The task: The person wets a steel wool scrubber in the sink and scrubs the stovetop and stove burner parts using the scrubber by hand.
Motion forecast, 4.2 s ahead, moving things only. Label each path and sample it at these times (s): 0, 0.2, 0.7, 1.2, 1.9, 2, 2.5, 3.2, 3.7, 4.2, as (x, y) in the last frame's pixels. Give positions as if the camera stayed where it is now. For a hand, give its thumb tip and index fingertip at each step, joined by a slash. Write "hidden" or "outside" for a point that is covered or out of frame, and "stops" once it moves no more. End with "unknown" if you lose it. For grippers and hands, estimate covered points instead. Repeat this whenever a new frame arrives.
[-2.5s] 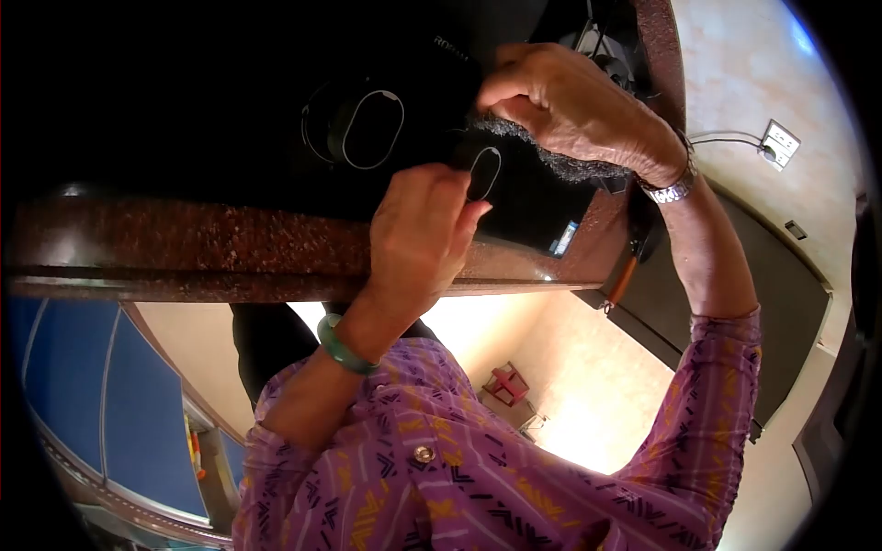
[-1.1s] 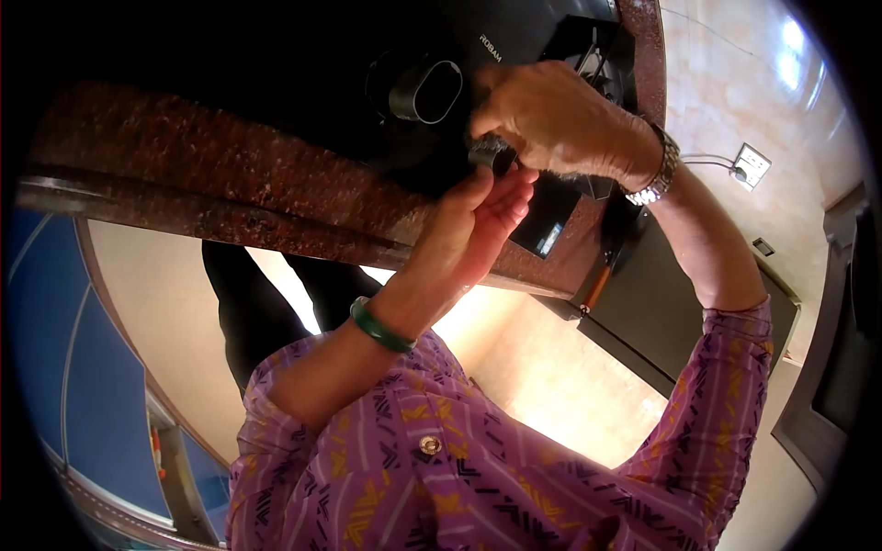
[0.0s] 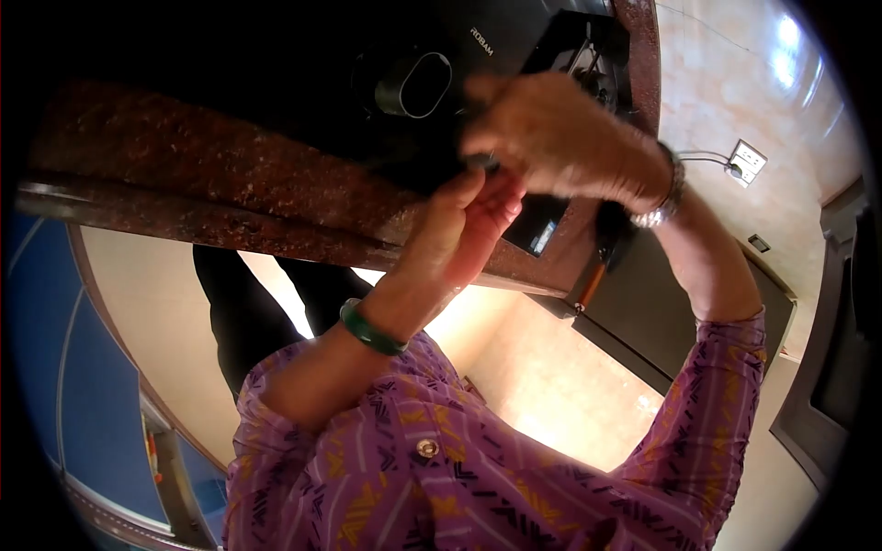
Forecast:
steel wool scrubber: (485, 161) (555, 149) (526, 139) (490, 156) (480, 133) (528, 137) (526, 139) (491, 134) (485, 135) (495, 131)
right hand: (507, 154)/(490, 148) (514, 117)/(495, 110) (511, 132)/(499, 129) (512, 149)/(500, 144) (507, 173)/(496, 166) (524, 136)/(510, 128) (526, 133)/(505, 126) (520, 172)/(498, 167) (513, 172)/(503, 170) (524, 165)/(492, 160)

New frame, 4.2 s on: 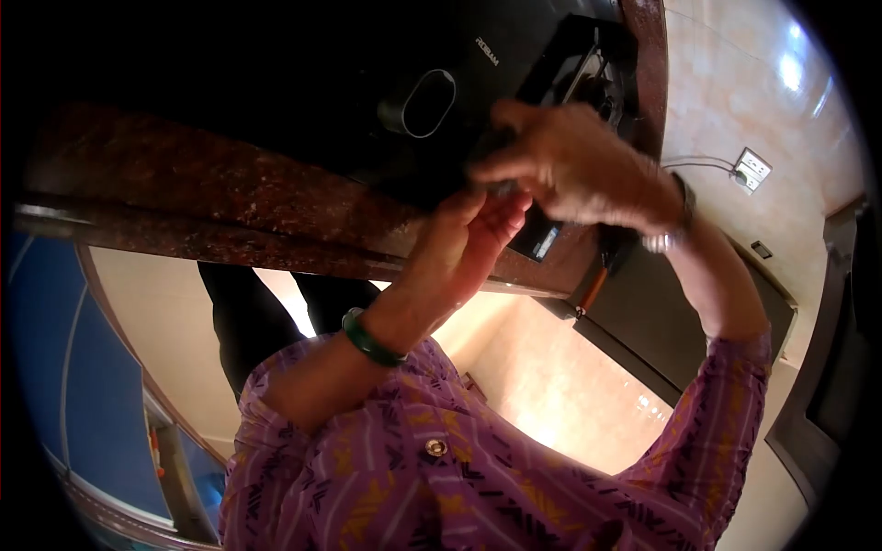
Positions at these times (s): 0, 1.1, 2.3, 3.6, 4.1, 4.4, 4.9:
steel wool scrubber: (499, 145) (528, 151) (510, 175) (547, 161) (538, 159) (498, 172) (495, 183)
left hand: (480, 181)/(503, 174) (470, 166)/(502, 175) (475, 167)/(502, 170) (471, 160)/(502, 173) (470, 164)/(499, 171) (467, 166)/(494, 175) (469, 172)/(498, 174)
right hand: (527, 180)/(496, 174) (541, 141)/(511, 136) (535, 169)/(508, 162) (546, 129)/(520, 129) (536, 142)/(522, 138) (522, 169)/(495, 158) (522, 164)/(498, 156)

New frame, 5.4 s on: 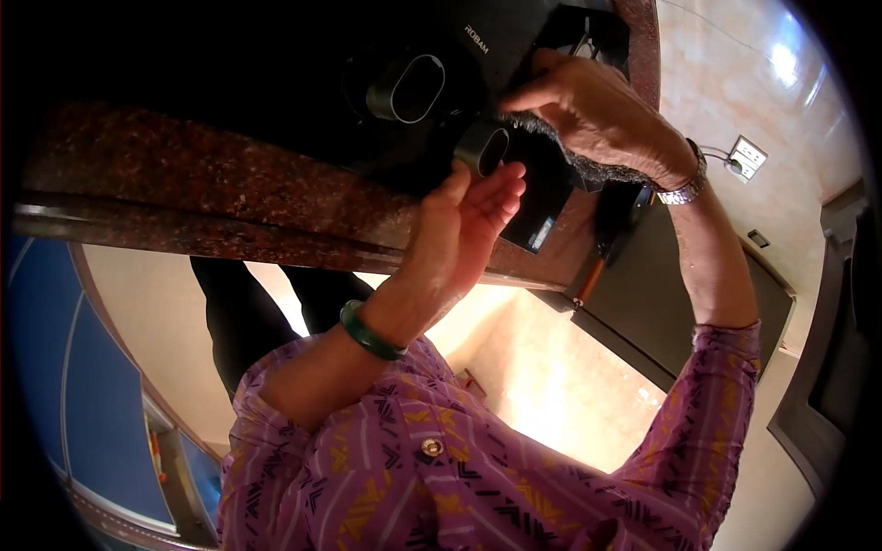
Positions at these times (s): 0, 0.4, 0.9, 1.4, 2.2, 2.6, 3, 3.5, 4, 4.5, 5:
steel wool scrubber: (572, 157) (566, 195) (534, 224) (493, 220) (518, 198) (517, 166) (522, 146) (524, 154) stops
left hand: (460, 155)/(491, 164) (478, 136)/(497, 150) (514, 213)/(504, 179) (485, 170)/(514, 127) (455, 169)/(468, 118) (487, 177)/(477, 124) (480, 181)/(480, 134) (484, 180)/(479, 137) (484, 181)/(478, 136) (486, 176)/(485, 133) (484, 178)/(485, 134)
right hand: (547, 108)/(513, 104) (538, 141)/(518, 133) (540, 173)/(529, 151) (517, 161)/(517, 134) (524, 170)/(521, 153) (512, 180)/(516, 136) (527, 149)/(513, 124) (521, 152)/(508, 124) (517, 155)/(508, 127) (518, 150)/(507, 122) (517, 157)/(508, 126)

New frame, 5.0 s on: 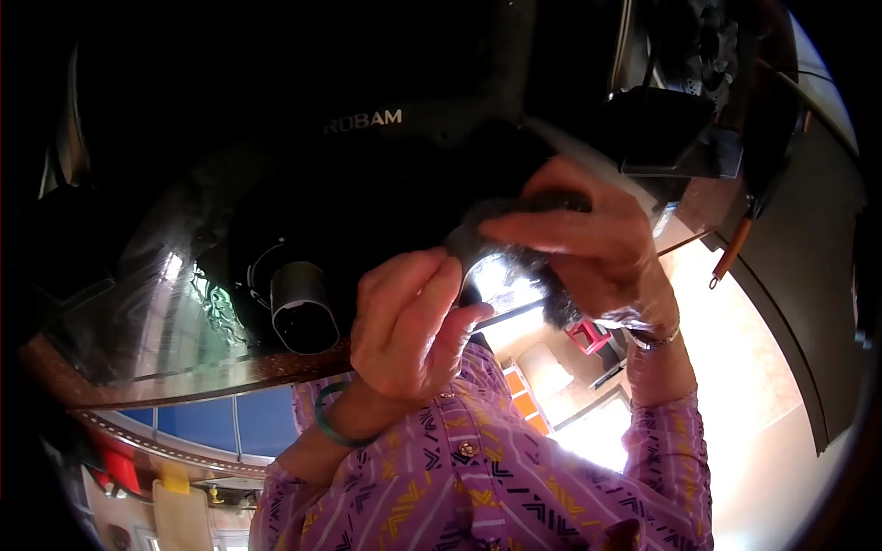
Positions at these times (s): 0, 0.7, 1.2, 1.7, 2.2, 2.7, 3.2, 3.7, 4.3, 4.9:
steel wool scrubber: (535, 264) (527, 267) (535, 274) (550, 261) (513, 230) (540, 269) (539, 274) (528, 293) (534, 290) (522, 297)
right hand: (544, 239)/(495, 228) (533, 238)/(477, 221) (542, 250)/(492, 226) (527, 262)/(480, 237) (511, 273)/(459, 255) (545, 246)/(477, 234) (542, 241)/(480, 227) (541, 254)/(473, 236) (545, 242)/(481, 220) (509, 255)/(448, 250)

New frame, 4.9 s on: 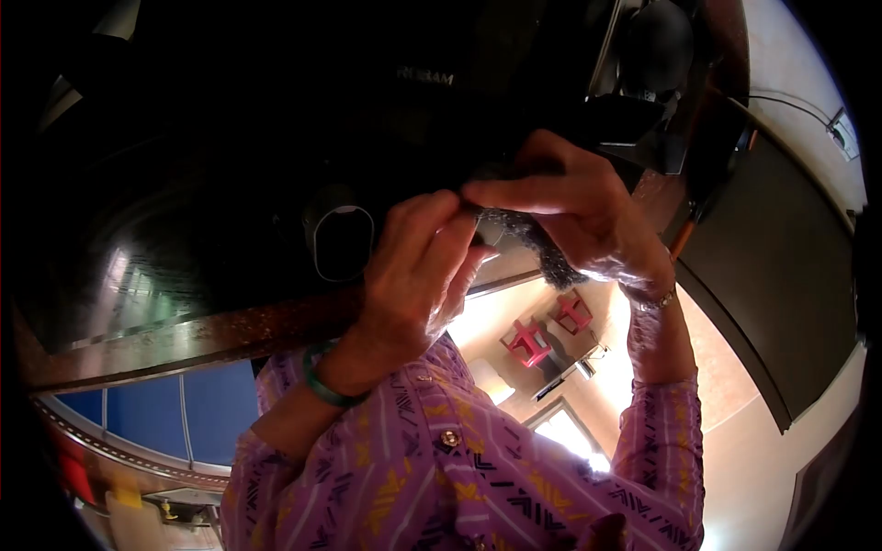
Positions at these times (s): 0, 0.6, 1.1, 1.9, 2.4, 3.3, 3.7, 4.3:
steel wool scrubber: (531, 231) (548, 234) (530, 275) (530, 232) (512, 241) (473, 298) (479, 288) (475, 272)
left hand: (482, 247)/(475, 214) (482, 251)/(475, 218) (493, 249)/(503, 202) (469, 236)/(511, 187) (468, 236)/(505, 186) (531, 188)/(519, 179) (534, 172)/(498, 174) (538, 173)/(497, 171)
right hand: (516, 203)/(479, 187) (551, 200)/(511, 185) (533, 236)/(516, 199) (525, 248)/(538, 234) (519, 254)/(521, 241) (490, 270)/(514, 232) (491, 266)/(513, 230) (467, 290)/(482, 259)

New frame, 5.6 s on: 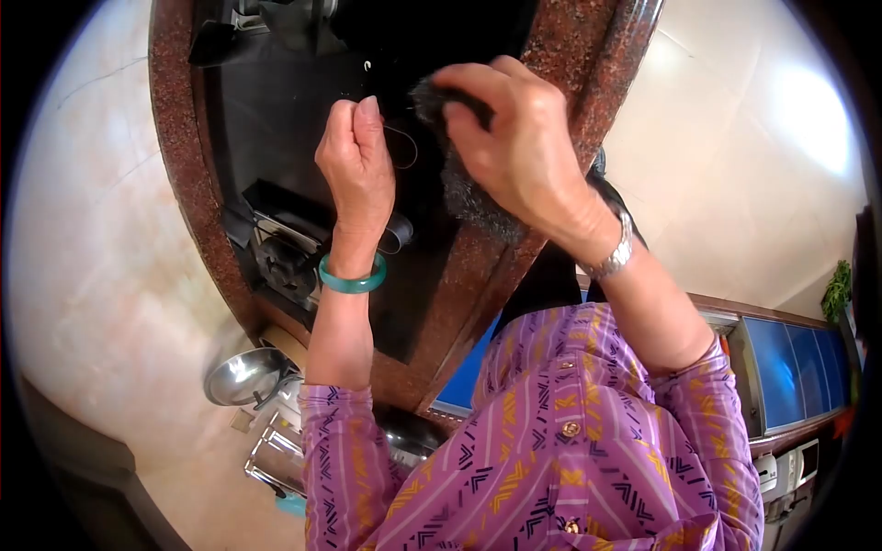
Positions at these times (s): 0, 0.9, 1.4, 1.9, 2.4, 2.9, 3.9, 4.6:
steel wool scrubber: (462, 179) (467, 195) (439, 171) (477, 246) (464, 217) (420, 246) (424, 234) (426, 233)
left hand: (369, 98)/(370, 126) (366, 97)/(367, 122) (366, 94)/(372, 118) (367, 96)/(370, 114) (380, 114)/(385, 111) (399, 158)/(404, 116) stops
right hand: (457, 113)/(442, 86) (461, 165)/(460, 152) (447, 160)/(440, 145) (457, 162)/(453, 153) (464, 159)/(468, 129) (430, 207)/(430, 178) (440, 180)/(433, 150) (445, 193)/(440, 171)

